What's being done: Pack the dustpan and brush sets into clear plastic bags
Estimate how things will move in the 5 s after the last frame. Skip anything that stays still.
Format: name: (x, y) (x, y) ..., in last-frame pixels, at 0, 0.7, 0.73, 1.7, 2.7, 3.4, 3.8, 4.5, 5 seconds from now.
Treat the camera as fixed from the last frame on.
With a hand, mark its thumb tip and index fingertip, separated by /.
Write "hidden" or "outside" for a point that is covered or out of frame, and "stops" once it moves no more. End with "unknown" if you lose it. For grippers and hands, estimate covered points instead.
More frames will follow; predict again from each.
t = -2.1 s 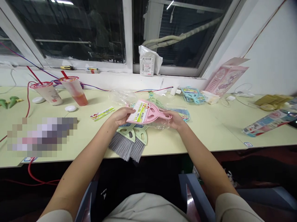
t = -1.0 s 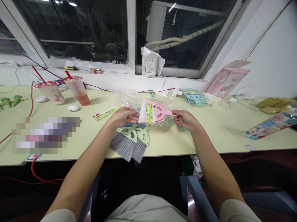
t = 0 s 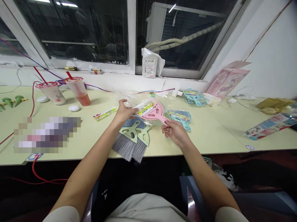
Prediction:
pink dustpan and brush set in clear bag: (152, 112) (152, 119) (152, 119) (146, 125) (148, 127) (147, 125) (147, 125) (147, 123) (153, 125)
left hand: (139, 109)/(130, 101) (139, 110)/(134, 103) (139, 111)/(135, 103) (137, 114)/(137, 113) (139, 115)/(141, 115) (137, 111)/(137, 112) (137, 109)/(135, 111) (135, 111)/(135, 109) (139, 113)/(139, 116)
right hand: (164, 121)/(166, 123) (168, 115)/(169, 115) (167, 114)/(169, 113) (157, 116)/(156, 109) (156, 115)/(154, 115) (158, 113)/(158, 113) (159, 110)/(160, 110) (158, 111)/(158, 110) (162, 111)/(160, 110)

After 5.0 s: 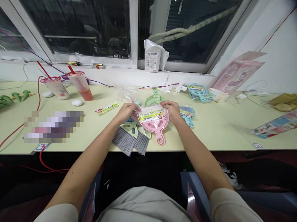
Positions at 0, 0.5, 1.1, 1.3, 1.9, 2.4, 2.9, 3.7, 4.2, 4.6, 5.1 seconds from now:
pink dustpan and brush set in clear bag: (154, 120) (153, 119) (155, 117) (155, 117) (155, 117) (156, 115) (155, 115) (159, 114) (159, 113) (155, 103) (169, 104)
left hand: (140, 108)/(140, 111) (140, 111)/(140, 106) (141, 107)/(139, 108) (141, 107)/(138, 108) (145, 108)/(143, 107) (149, 109)/(147, 106) (159, 106)/(152, 106) (150, 111)/(146, 108) (146, 108)/(147, 106) (143, 102)/(142, 101) (146, 102)/(144, 101)
right hand: (164, 106)/(162, 105) (162, 103)/(166, 101) (165, 102)/(164, 99) (165, 101)/(165, 98) (164, 100)/(165, 98) (163, 101)/(163, 98) (163, 101)/(162, 98) (166, 100)/(166, 97) (166, 99)/(167, 97) (163, 114)/(163, 107) (176, 116)/(180, 107)

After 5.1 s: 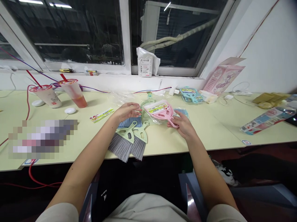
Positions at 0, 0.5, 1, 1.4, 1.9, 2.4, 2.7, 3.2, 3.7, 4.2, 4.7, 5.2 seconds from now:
pink dustpan and brush set in clear bag: (160, 112) (185, 112) (180, 114) stops
green dustpan: (148, 111) (148, 111) (148, 111) (148, 111) (150, 114) (153, 114) (156, 110) (150, 114) (149, 118) (146, 120) (144, 123) (148, 113)
green brush with grey bristles: (123, 141) (123, 141) (123, 141) (123, 141) (123, 141) (124, 142) (125, 138) (137, 123) (149, 118) (144, 119) (144, 122) (148, 112)
left hand: (141, 107)/(139, 106) (139, 107)/(137, 106) (139, 108)/(137, 108) (136, 110)/(137, 110) (134, 126)/(129, 124) (135, 125)/(132, 126) (134, 120)/(134, 118) (141, 103)/(140, 98) (155, 99)/(154, 96) (146, 107)/(146, 110) (147, 111)/(141, 112) (142, 107)/(138, 105)
right hand: (170, 119)/(174, 111) (191, 119)/(198, 113) (186, 119)/(189, 115) (178, 115)/(177, 112) (152, 106)/(150, 103) (158, 110)/(155, 105) (165, 100)/(161, 97) (158, 104)/(158, 101) (153, 101)/(149, 103) (147, 111)/(146, 108) (146, 112)/(146, 110) (156, 107)/(156, 103)

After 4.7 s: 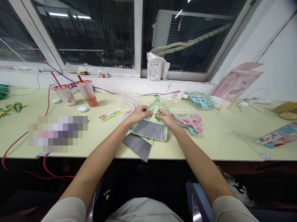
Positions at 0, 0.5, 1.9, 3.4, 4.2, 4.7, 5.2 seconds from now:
green dustpan: (153, 124) (156, 114) (157, 116) (157, 118) (159, 113) stops
green brush with grey bristles: (151, 124) (156, 114) (158, 116) (159, 117) (159, 113) stops
printed label card: (110, 115) (110, 115) (110, 109) (156, 116) (158, 112) stops
left hand: (155, 113)/(149, 114) (149, 109)/(146, 107) (102, 106)/(101, 104) (158, 118)/(155, 111) (140, 101)/(138, 100) (127, 96)/(125, 99) (130, 98)/(127, 98)
right hand: (153, 114)/(153, 112) (163, 109)/(163, 105) (164, 110)/(161, 108) (162, 111)/(160, 109) (166, 108)/(164, 106) stops

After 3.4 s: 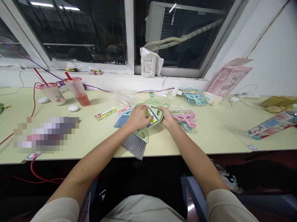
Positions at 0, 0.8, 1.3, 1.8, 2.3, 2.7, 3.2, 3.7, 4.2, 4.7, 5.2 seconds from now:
green dustpan: (151, 115) (154, 110) (154, 110) (155, 110) (160, 105) (159, 105) (148, 111) (122, 122) (124, 126) (129, 123) (133, 122)
green brush with grey bristles: (154, 115) (154, 110) (154, 110) (155, 110) (160, 105) (159, 105) (148, 111) (122, 122) (124, 125) (129, 123) (133, 122)
printed label card: (149, 113) (152, 110) (153, 110) (154, 109) (158, 105) (157, 104) (146, 110) (118, 121) (121, 124) (128, 122) (131, 122)
clear plastic bag: hidden (123, 97) (126, 98) (128, 99) (129, 110) (157, 129) (156, 128) (159, 126) (157, 129) (154, 126) (150, 124)
left hand: (152, 116)/(149, 109) (133, 99)/(131, 98) (120, 94)/(118, 97) (123, 96)/(120, 96) (137, 117)/(135, 120) (151, 125)/(145, 130) (146, 108)/(145, 106) (120, 121)/(120, 117) (121, 126)/(119, 122) (129, 124)/(128, 119) (132, 122)/(131, 118)
right hand: (156, 108)/(154, 106) (160, 105)/(159, 104) (162, 105)/(161, 103) (163, 105)/(161, 103) (168, 102)/(166, 99) (167, 102)/(165, 99) (155, 106)/(154, 104) (155, 108)/(160, 114) (148, 121)/(153, 124) (150, 115)/(152, 118) (145, 115)/(149, 119)

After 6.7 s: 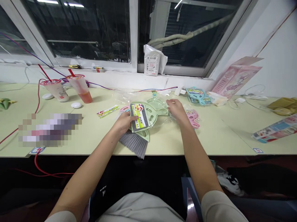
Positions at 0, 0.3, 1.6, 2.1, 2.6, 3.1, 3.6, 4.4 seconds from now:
green dustpan: (143, 116) (143, 114) (142, 109) (147, 109) (146, 110) (145, 109) (145, 109) (142, 119)
green brush with grey bristles: (143, 116) (143, 113) (142, 109) (147, 109) (146, 110) (145, 109) (145, 109) (142, 119)
printed label card: (138, 116) (138, 113) (136, 108) (140, 109) (143, 109) (143, 109) (142, 108) (139, 116)
clear plastic bag: (153, 112) (149, 111) (145, 109) (145, 109) (145, 110) (144, 109) (143, 108) (141, 118)
left hand: (140, 117)/(140, 114) (140, 115)/(140, 111) (131, 107)/(133, 105) (131, 109)/(129, 107) (137, 109)/(138, 108) (135, 109)/(131, 107) (132, 106)/(124, 102) (134, 113)/(132, 109)
right hand: (166, 100)/(167, 101) (161, 103)/(160, 104) (161, 109)/(158, 106) (164, 108)/(161, 107) (163, 107)/(160, 107) (162, 107)/(160, 107) (162, 107)/(160, 106) (163, 113)/(164, 112)

